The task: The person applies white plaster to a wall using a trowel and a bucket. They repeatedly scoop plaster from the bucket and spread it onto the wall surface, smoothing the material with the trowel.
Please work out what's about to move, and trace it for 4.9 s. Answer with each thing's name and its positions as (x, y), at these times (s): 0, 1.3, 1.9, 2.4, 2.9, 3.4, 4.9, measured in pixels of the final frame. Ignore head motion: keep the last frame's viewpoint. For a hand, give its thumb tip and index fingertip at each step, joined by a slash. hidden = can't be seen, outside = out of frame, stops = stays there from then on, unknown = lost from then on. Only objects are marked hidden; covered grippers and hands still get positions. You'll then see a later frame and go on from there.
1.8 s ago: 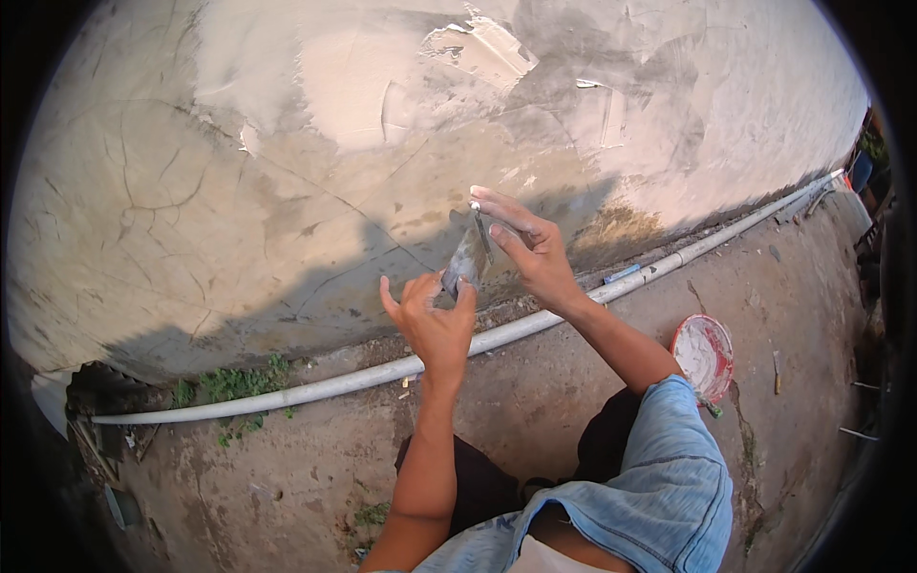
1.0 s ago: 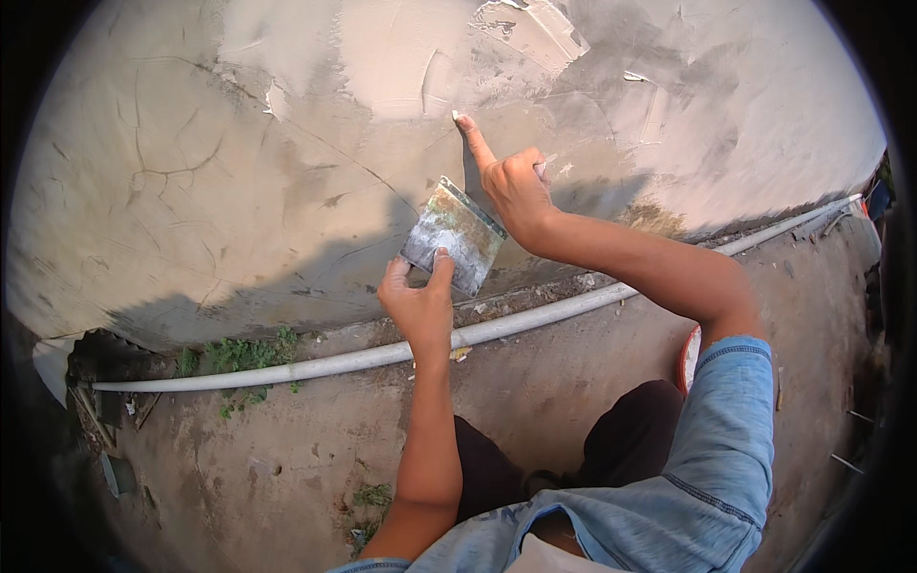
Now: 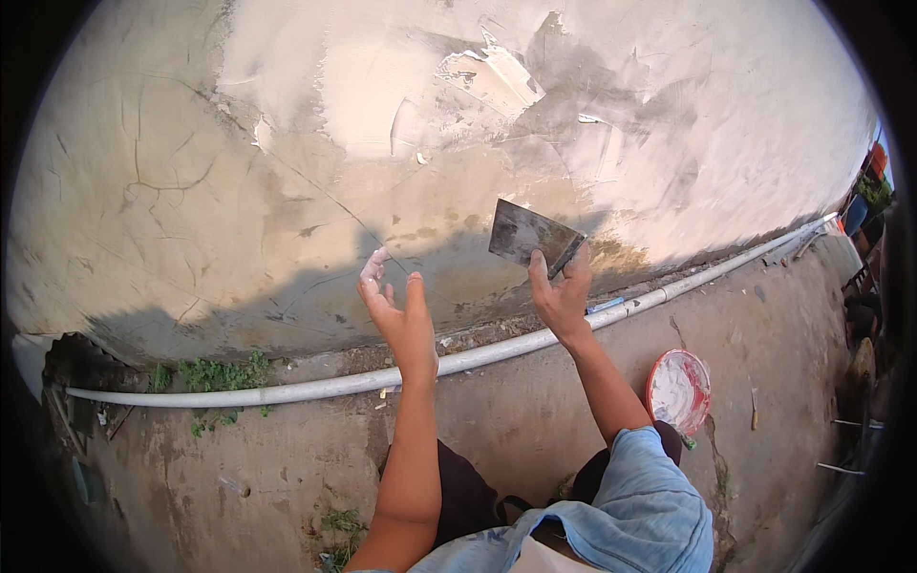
flat rectangular metal trowel blade: (533, 238) (539, 62) (303, 197) outside (348, 215) (652, 158) (586, 175)
left hand: (416, 275)/(386, 250) (378, 289)/(367, 271) (310, 313)/(303, 297) (325, 304)/(319, 289) (296, 319)/(296, 300) (333, 300)/(327, 283) (392, 282)/(386, 266)
right hand: (543, 248)/(552, 221) (532, 118)/(526, 59) (340, 210)/(304, 182) (438, 25)/outside (373, 227)/(365, 205) (647, 167)/(651, 157) (571, 207)/(588, 173)

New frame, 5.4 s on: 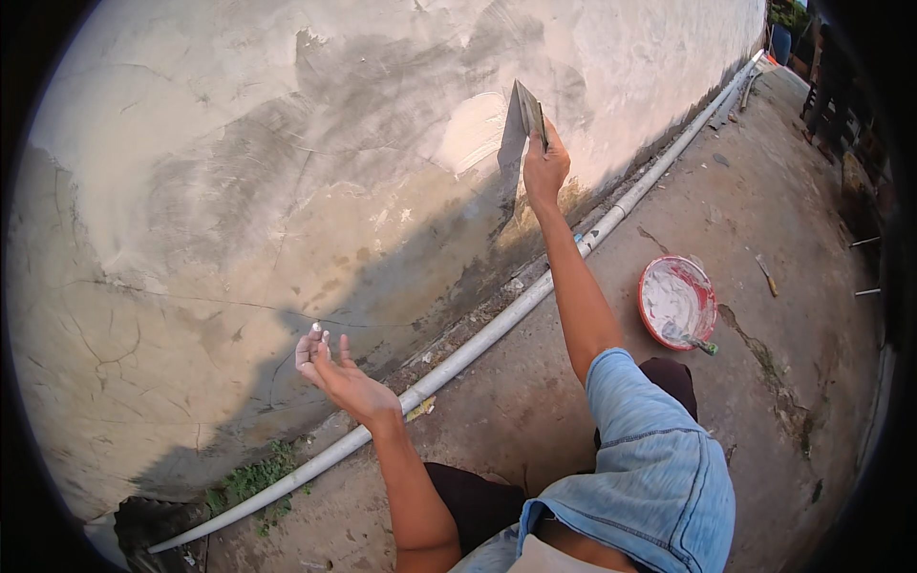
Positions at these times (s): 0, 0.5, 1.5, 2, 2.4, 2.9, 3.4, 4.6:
flat rectangular metal trowel blade: (530, 113) (486, 169) (463, 221) (538, 169) (495, 209) (485, 210) (488, 196) (577, 181)
left hand: (315, 348)/(308, 336) (314, 349)/(306, 338) (328, 342)/(318, 329) (339, 336)/(328, 323) (354, 330)/(341, 318) (372, 320)/(358, 308) (377, 320)/(362, 306) (366, 338)/(348, 322)
right hand: (531, 135)/(533, 116) (503, 192)/(499, 170) (463, 248)/(461, 216) (536, 196)/(540, 166) (512, 236)/(509, 204) (508, 232)/(503, 198) (499, 226)/(494, 193) (570, 200)/(583, 179)

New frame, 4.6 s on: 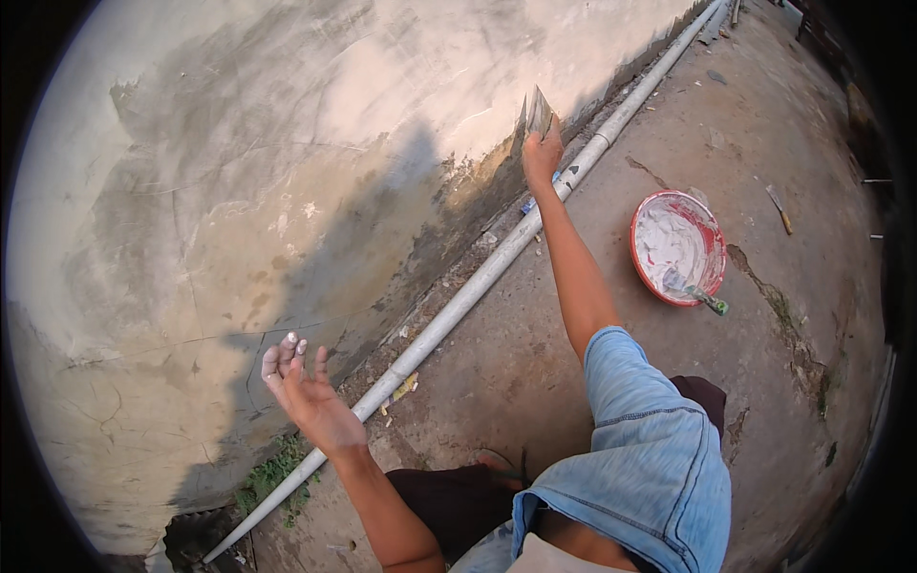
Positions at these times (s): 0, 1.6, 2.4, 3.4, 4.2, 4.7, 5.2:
flat rectangular metal trowel blade: (539, 115) (343, 262) (364, 193) (397, 200) (427, 186) (389, 279) (303, 207)
left hand: (289, 363)/(274, 345) (291, 362)/(280, 344) (281, 372)/(269, 355) (275, 380)/(262, 362) (267, 395)/(255, 374) (264, 393)/(250, 380) (261, 395)/(250, 380)
right hand: (533, 137)/(546, 111) (362, 279)/(336, 255) (376, 230)/(362, 191) (400, 240)/(388, 206) (419, 215)/(425, 178) (395, 290)/(409, 256) (307, 246)/(299, 198)

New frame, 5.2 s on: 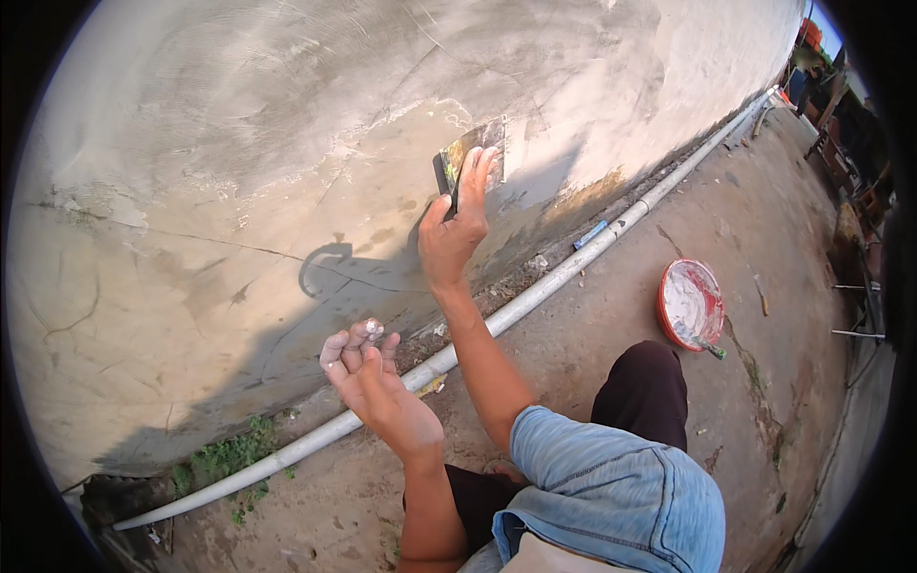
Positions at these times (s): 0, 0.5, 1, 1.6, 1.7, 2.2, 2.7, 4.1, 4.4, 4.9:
flat rectangular metal trowel blade: (474, 158) (527, 195) (403, 256) (460, 226) (493, 234) (387, 226) (467, 343) (592, 303) (640, 312) (648, 321)
green-handled putty knife: (709, 347) (709, 347) (709, 347) (709, 347) (709, 347) (709, 347) (709, 347) (698, 332) (698, 326) (715, 308)
left hand: (365, 351)/(342, 329) (381, 340)/(356, 320) (362, 379)/(324, 359) (348, 399)/(311, 379) (343, 402)/(307, 383) (342, 391)/(313, 369) (451, 321)/(455, 305) (591, 305)/(592, 301) (636, 308)/(641, 300) (647, 310)/(644, 303)
right hand: (452, 198)/(479, 147) (495, 236)/(510, 201) (404, 292)/(405, 249) (467, 236)/(473, 242) (487, 247)/(495, 250) (391, 260)/(394, 251) (486, 341)/(477, 325) (694, 359)/(702, 345) (697, 343)/(700, 337) (713, 320)/(716, 317)

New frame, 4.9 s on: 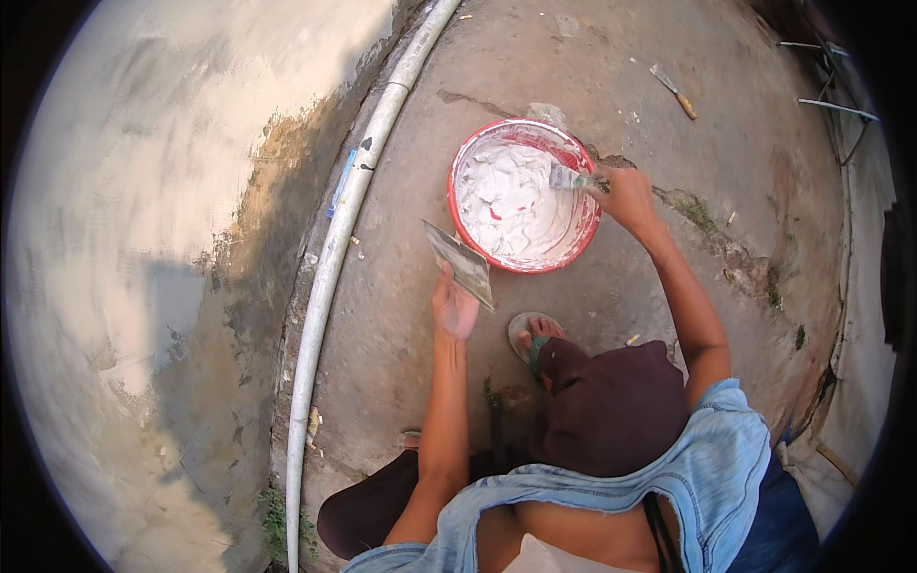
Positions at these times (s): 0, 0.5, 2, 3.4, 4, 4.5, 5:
flat rectangular metal trowel blade: (460, 265) (480, 264) (432, 254) (512, 205) (498, 204) (477, 205) (403, 144)
green-handled putty knife: (577, 180) (567, 184) (546, 193) (617, 206) (585, 222) stops
left hand: (441, 260)/(451, 234) (452, 261)/(463, 240) (415, 249)/(416, 238) (496, 181)/(508, 171) (476, 184)/(475, 167) (456, 221)/(447, 211) (404, 260)/(389, 248)
right hand: (590, 190)/(596, 179) (578, 195)/(582, 181) (579, 215)/(572, 202) (647, 216)/(628, 217) (615, 230)/(612, 238) (519, 269)/(519, 216) (409, 157)/(401, 148)

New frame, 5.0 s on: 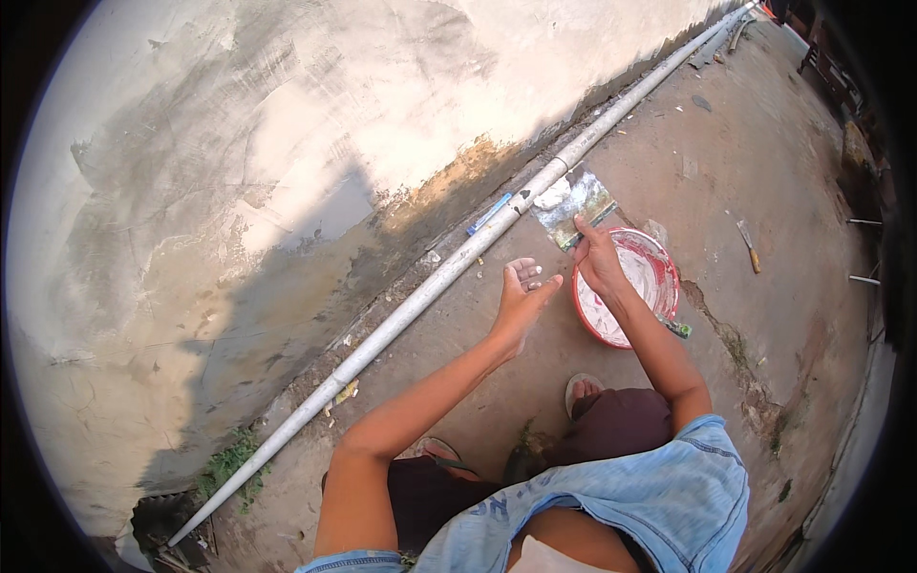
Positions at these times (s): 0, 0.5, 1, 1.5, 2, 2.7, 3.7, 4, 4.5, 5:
flat rectangular metal trowel blade: (575, 205) (532, 173) (467, 176) (519, 166) (533, 154) (518, 148) (507, 185) (467, 177) (526, 176) (404, 238)
left hand: (557, 277)/(540, 268) (411, 481)/(407, 467) (411, 500)/(400, 487) (411, 500)/(398, 487) (419, 495)/(407, 480) (432, 494)/(420, 481) (428, 493)/(420, 479) (422, 494)/(415, 481) stops
right hand: (577, 215)/(570, 207) (528, 181)/(530, 176) (454, 197)/(472, 175) (514, 183)/(517, 174) (516, 175)/(523, 160) (514, 164)/(521, 150) (460, 229)/(457, 205) (452, 198)/(468, 174) (522, 195)/(525, 184) (418, 261)/(413, 229)

